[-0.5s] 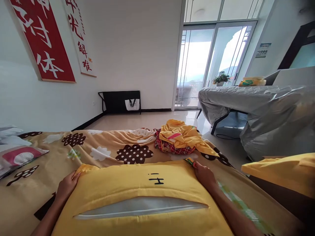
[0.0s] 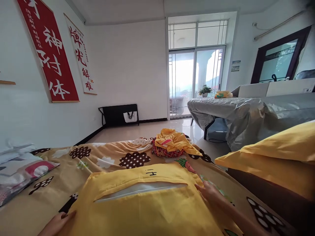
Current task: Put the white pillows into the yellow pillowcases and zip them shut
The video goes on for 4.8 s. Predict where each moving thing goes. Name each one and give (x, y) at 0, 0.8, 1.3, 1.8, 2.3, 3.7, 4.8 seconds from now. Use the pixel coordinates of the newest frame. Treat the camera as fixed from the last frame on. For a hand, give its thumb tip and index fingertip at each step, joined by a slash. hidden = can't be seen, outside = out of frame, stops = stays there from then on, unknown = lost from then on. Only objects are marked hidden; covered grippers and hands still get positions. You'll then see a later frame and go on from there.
pillow in yellow pillowcase: (143, 214) outside (146, 234) outside (139, 232) (139, 230) (131, 228)

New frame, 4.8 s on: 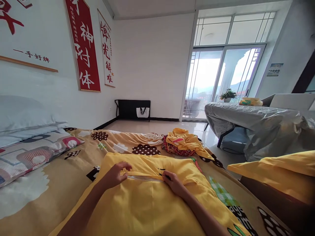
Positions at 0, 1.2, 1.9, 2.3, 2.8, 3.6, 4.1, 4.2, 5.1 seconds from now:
pillow in yellow pillowcase: (145, 199) (136, 195) (136, 196) (135, 195) (135, 195) (134, 193) (138, 194) (139, 193) (151, 203)
left hand: (126, 174)/(132, 169) (114, 170)/(115, 174) (113, 169)/(114, 173) (112, 170)/(112, 173) (114, 171)/(113, 175) (111, 171)/(110, 175) (111, 171)/(109, 175) (111, 172)/(109, 175) (156, 167)/(155, 171)
right hand: (162, 175)/(166, 180) (114, 175)/(116, 178) (116, 177)/(115, 177) (115, 172)/(114, 175) (117, 172)/(116, 174) (132, 171)/(130, 176) (151, 170)/(149, 174) (157, 171)/(154, 175) (161, 171)/(159, 175)

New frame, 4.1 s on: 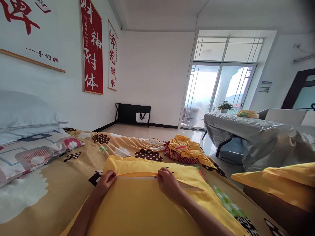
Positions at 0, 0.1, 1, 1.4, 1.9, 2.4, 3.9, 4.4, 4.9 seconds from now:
pillow in yellow pillowcase: (147, 201) (148, 201) (160, 212) (157, 212) (159, 213) (157, 213) (156, 215) (156, 216) (164, 219)
left hand: (118, 175)/(115, 180) (118, 176)/(115, 180) (165, 173)/(163, 178) (167, 175)/(162, 181) (183, 176)/(180, 177) (191, 178)/(189, 180) (200, 183)/(198, 186) (198, 185)/(197, 186) (138, 179)/(141, 181)
right hand: (160, 176)/(158, 181) (165, 178)/(162, 182) (170, 177)/(168, 182) (187, 182)/(187, 187) (195, 183)/(193, 187) (199, 186)/(197, 188) (203, 186)/(203, 187) (205, 187)/(203, 186) (200, 188)/(199, 191)

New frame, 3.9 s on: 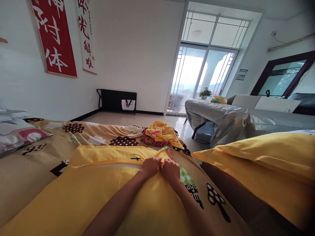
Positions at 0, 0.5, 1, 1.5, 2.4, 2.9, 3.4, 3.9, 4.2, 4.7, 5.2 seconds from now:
pillow in yellow pillowcase: (117, 193) (117, 194) (122, 196) (119, 200) (119, 200) (121, 198) (119, 197) (119, 195) (121, 194) (123, 195) (124, 192)
left hand: (160, 162)/(160, 165) (158, 165)/(159, 165) (101, 166)/(106, 166) (78, 166)/(80, 165) (87, 164)/(89, 166) (105, 164)/(107, 156) (81, 171)/(83, 164) (68, 171)/(66, 178) (62, 165)/(62, 171) (59, 173)/(57, 176) (130, 152)/(130, 147)
right hand: (164, 164)/(165, 166) (165, 165)/(164, 164) (161, 167)/(160, 169) (163, 166)/(162, 169) (164, 159)/(161, 160) (153, 173)/(155, 163) (170, 178)/(171, 170) (170, 169)/(171, 173) (179, 161)/(180, 162) (182, 168)/(182, 168) (131, 155)/(133, 149)

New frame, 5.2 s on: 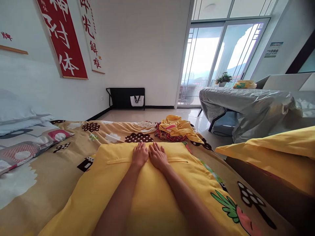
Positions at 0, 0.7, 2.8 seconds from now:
pillow in yellow pillowcase: (145, 189) (144, 193) (142, 198)
left hand: (147, 149)/(146, 144) (128, 156)/(124, 150) (123, 190)/(131, 171)
right hand: (148, 152)/(149, 145) (169, 159)/(172, 151) (174, 188)/(171, 170)

